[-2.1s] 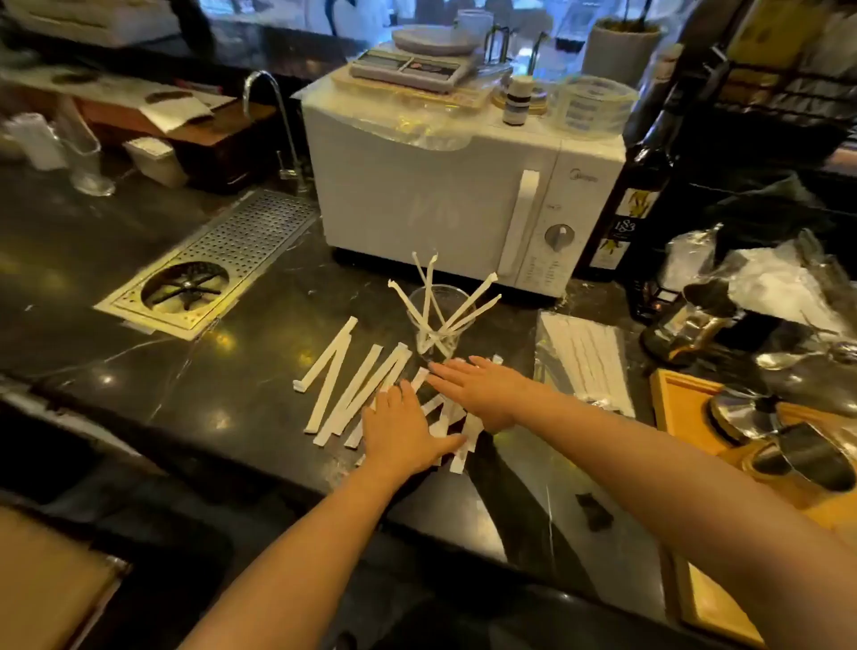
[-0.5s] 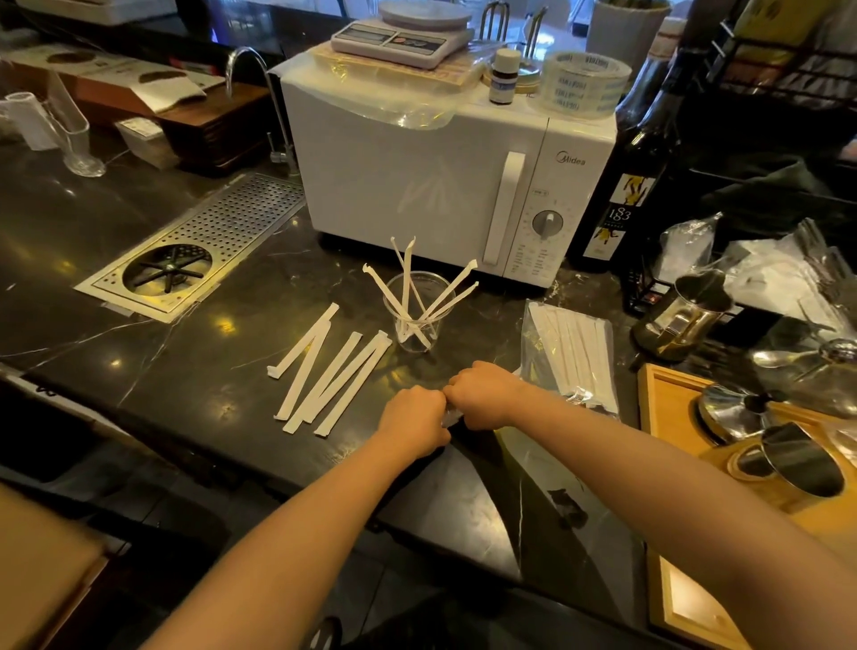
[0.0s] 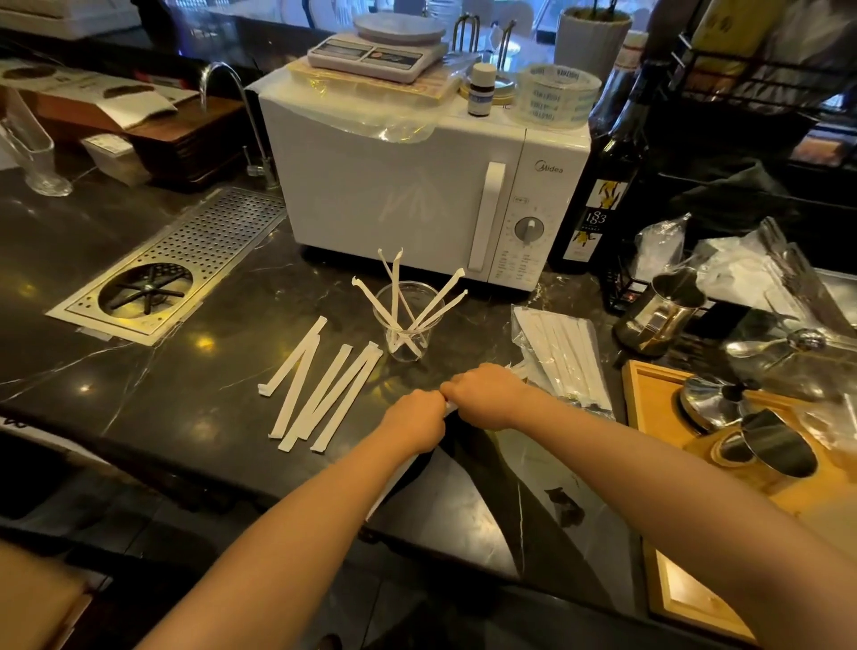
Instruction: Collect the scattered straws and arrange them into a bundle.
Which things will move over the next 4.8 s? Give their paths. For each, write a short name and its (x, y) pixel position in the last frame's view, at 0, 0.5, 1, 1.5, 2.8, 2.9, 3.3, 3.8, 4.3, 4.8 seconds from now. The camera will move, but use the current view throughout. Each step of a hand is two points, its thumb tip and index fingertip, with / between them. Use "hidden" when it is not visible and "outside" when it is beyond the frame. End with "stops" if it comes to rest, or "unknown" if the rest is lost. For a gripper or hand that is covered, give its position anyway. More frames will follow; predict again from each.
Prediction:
bunch of paper-wrapped straws: (445, 410) (453, 360) (445, 338) (396, 327) (180, 361) (195, 360) (179, 346) (180, 372) (208, 376) (221, 377)
bunch of paper-wrapped straws: (319, 387) (319, 387) (319, 387) (319, 387) (319, 387) (319, 387) (319, 387) (308, 396) (321, 395) (335, 404)
left hand: (432, 416)/(429, 416) (438, 383)/(446, 355) (470, 343)/(462, 347) (439, 334)/(425, 359) (226, 316)/(231, 325) (232, 313)/(241, 324) (212, 296)/(198, 318) (215, 318)/(201, 338) (243, 325)/(229, 344) (255, 331)/(242, 346)
right hand: (452, 397)/(446, 389) (448, 360)/(445, 342) (437, 303)/(450, 225) (402, 236)/(398, 242) (168, 329)/(186, 284) (164, 320)/(183, 271) (288, 329)/(267, 270) (349, 385)/(272, 356) (356, 394)/(303, 367) (338, 391)/(314, 386)

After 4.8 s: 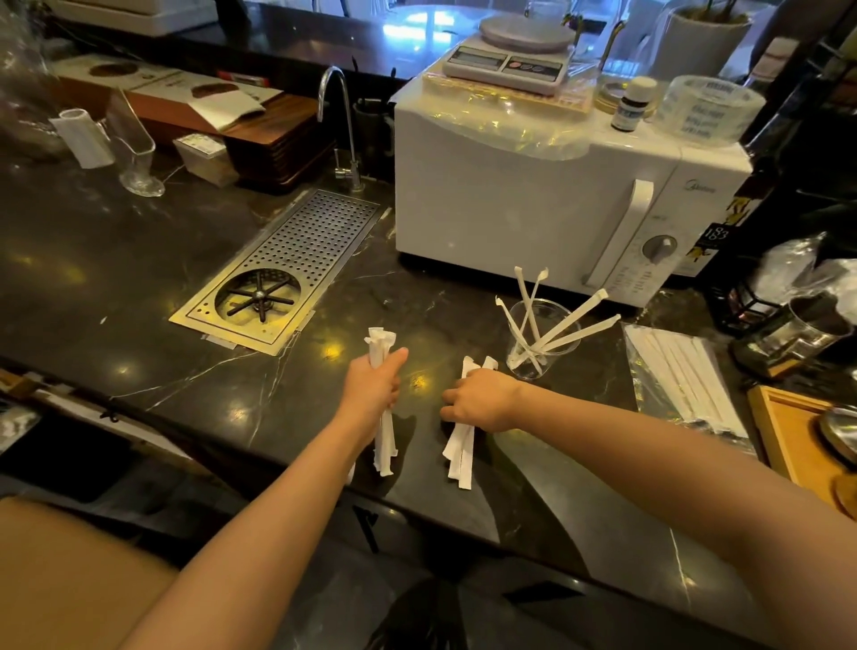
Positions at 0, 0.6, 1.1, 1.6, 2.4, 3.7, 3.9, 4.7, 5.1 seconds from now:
bunch of paper-wrapped straws: (383, 399) (380, 381) (421, 369) (451, 362) (475, 359) (552, 265) (571, 248) (545, 312) (541, 315)
bunch of paper-wrapped straws: (466, 422) (442, 359) (458, 352) (473, 361) (484, 362) (562, 269) (580, 252) (558, 320) (560, 321)
left hand: (405, 351)/(401, 368) (399, 333)/(393, 351) (469, 343)/(459, 340) (495, 328)/(491, 327) (508, 345)/(511, 345) (596, 242)/(601, 230) (617, 223)/(619, 210) (581, 250)/(585, 238) (560, 262)/(565, 234)
right hand: (469, 409)/(440, 403) (445, 370)/(446, 369) (440, 342)/(438, 340) (457, 351)/(453, 352) (463, 373)/(467, 336) (531, 268)/(534, 233) (552, 250)/(554, 217) (554, 269)/(569, 242) (541, 284)/(555, 254)

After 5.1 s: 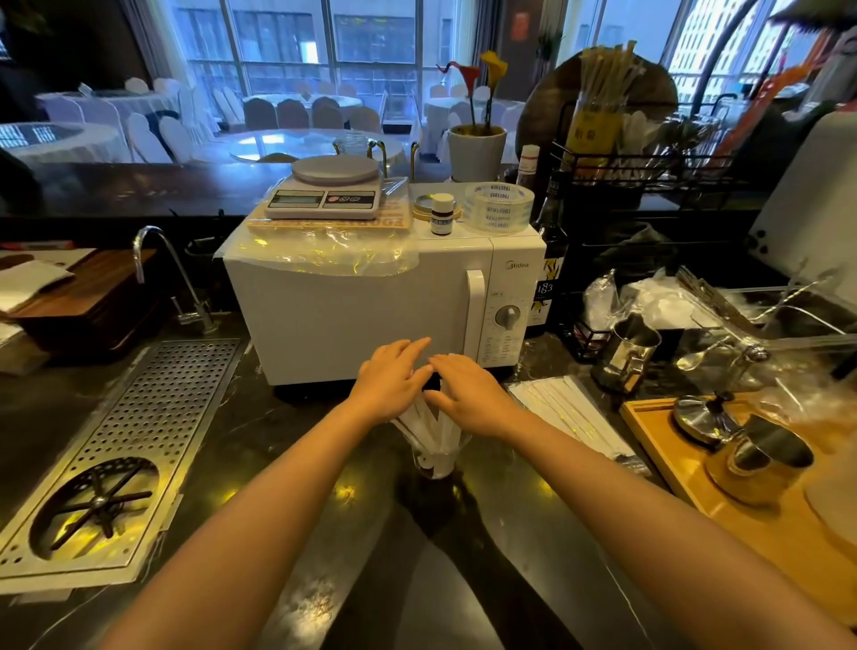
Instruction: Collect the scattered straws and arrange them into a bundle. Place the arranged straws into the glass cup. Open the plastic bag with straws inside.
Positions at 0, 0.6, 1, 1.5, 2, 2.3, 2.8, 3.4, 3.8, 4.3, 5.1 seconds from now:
clear plastic zip bag: (573, 422) (573, 422) (573, 422) (573, 422) (573, 422) (569, 424) (569, 422) (569, 418) (548, 439) (509, 507) (499, 517)
bunch of paper-wrapped straws: (573, 417) (573, 417) (573, 417) (573, 417) (573, 417) (571, 416) (571, 416) (567, 415) (546, 446) (506, 525) (491, 537)
left hand: (429, 362)/(426, 332) (433, 373)/(418, 332) (444, 349)/(432, 308) (554, 368)/(548, 324) (610, 477)/(590, 427) (600, 492)/(577, 463) (585, 474)/(580, 472) (598, 436)/(584, 444) (561, 396)/(560, 421) (529, 415)/(533, 434) (531, 423)/(538, 454)
right hand: (419, 389)/(423, 353) (424, 396)/(435, 335) (435, 378)/(459, 316) (558, 389)/(588, 333) (615, 477)/(619, 417) (627, 480)/(607, 436) (631, 480)/(616, 462) (627, 435)/(606, 420) (576, 390)/(568, 384) (515, 421)/(529, 421) (505, 448)/(515, 463)

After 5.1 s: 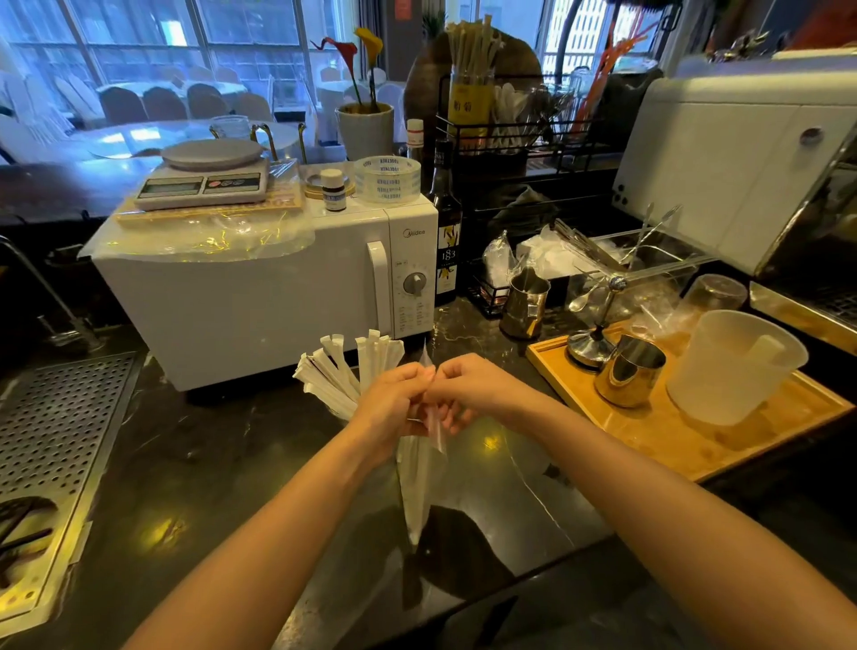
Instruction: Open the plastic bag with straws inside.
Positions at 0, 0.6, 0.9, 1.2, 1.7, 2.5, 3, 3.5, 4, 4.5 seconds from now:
right hand: (415, 393)/(424, 402) (431, 383)/(426, 405) (435, 385)/(429, 405) (416, 375)/(425, 396) (427, 383)/(425, 402) (422, 401)/(428, 403) (417, 400)/(426, 404) (417, 402)/(434, 402) (412, 411)/(445, 402) (414, 399)/(433, 402)

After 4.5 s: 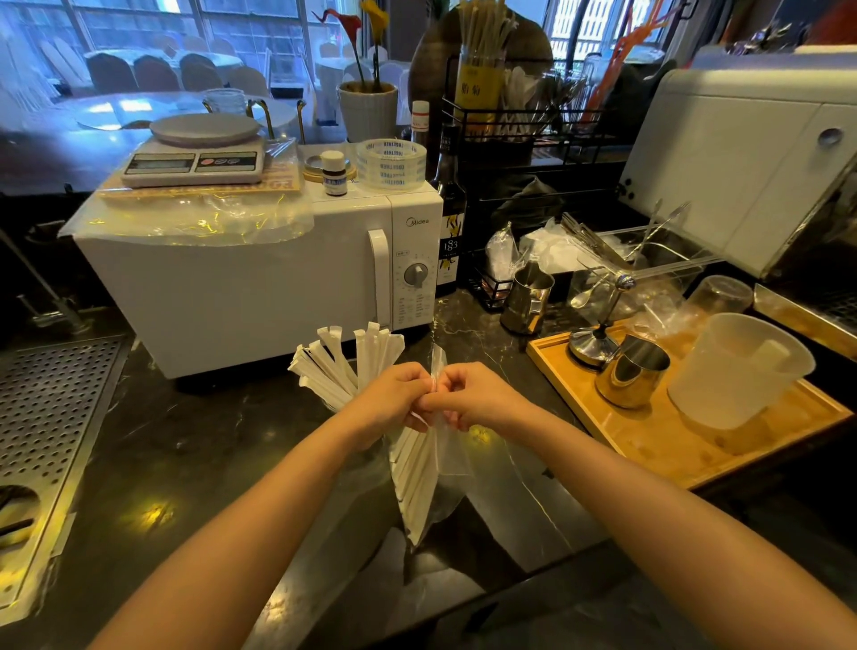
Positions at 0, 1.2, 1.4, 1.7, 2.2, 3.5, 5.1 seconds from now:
clear plastic zip bag: (426, 456) (423, 456) (422, 457) (419, 454) (418, 453) (433, 446) (384, 446)
bunch of paper-wrapped straws: (414, 473) (416, 472) (414, 473) (411, 470) (411, 470) (432, 446) (378, 425)
left hand: (437, 374)/(441, 392) (439, 396)/(451, 395) (437, 385)/(444, 398) (440, 369)/(444, 397) (441, 370)/(449, 393) (388, 390)/(382, 411) (474, 373)/(458, 352)
right hand: (415, 398)/(435, 402) (429, 394)/(431, 404) (431, 394)/(430, 402) (434, 382)/(433, 391) (429, 361)/(431, 387) (478, 383)/(491, 391) (393, 379)/(357, 382)

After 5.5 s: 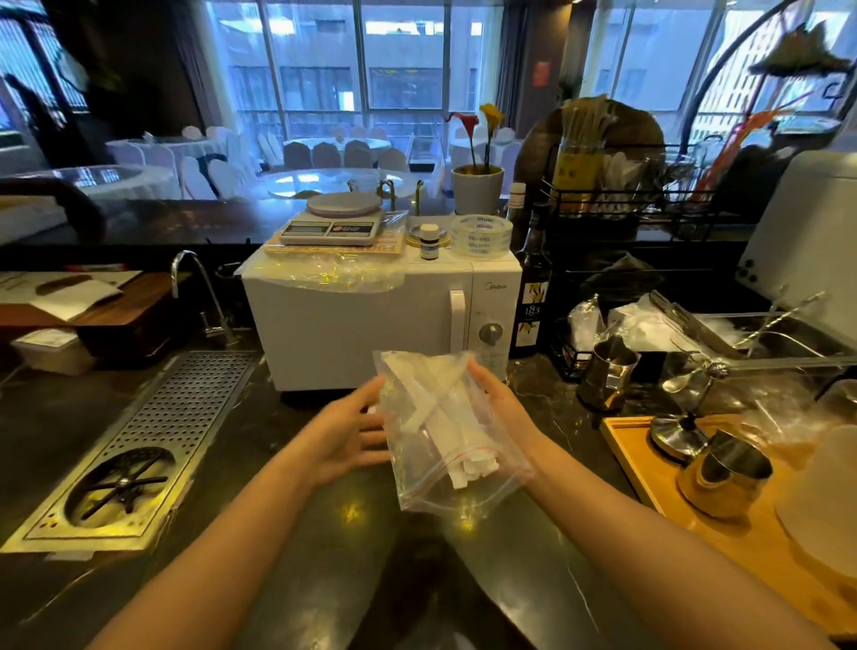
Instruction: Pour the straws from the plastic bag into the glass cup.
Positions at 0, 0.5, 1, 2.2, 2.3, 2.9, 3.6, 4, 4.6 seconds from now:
clear plastic zip bag: (445, 429) (432, 375) (412, 350) (417, 321) (417, 309) (467, 278) (566, 417) (530, 436) (526, 450)
bunch of paper-wrapped straws: (443, 418) (431, 369) (415, 358) (417, 402) stops
left hand: (392, 379)/(402, 397) (421, 341)/(438, 336) (406, 321)/(417, 301) (398, 302)/(417, 296) (395, 288)/(416, 283) (445, 241)/(466, 244) (528, 434)/(537, 443) (499, 448)/(499, 458) (500, 474)/(495, 444)
right hand: (441, 362)/(412, 379) (426, 331)/(407, 336) (412, 307)/(404, 292) (423, 296)/(410, 290) (432, 281)/(416, 279) (516, 244)/(495, 247) (600, 376)/(601, 400) (574, 447)/(574, 457) (582, 488)/(576, 458)

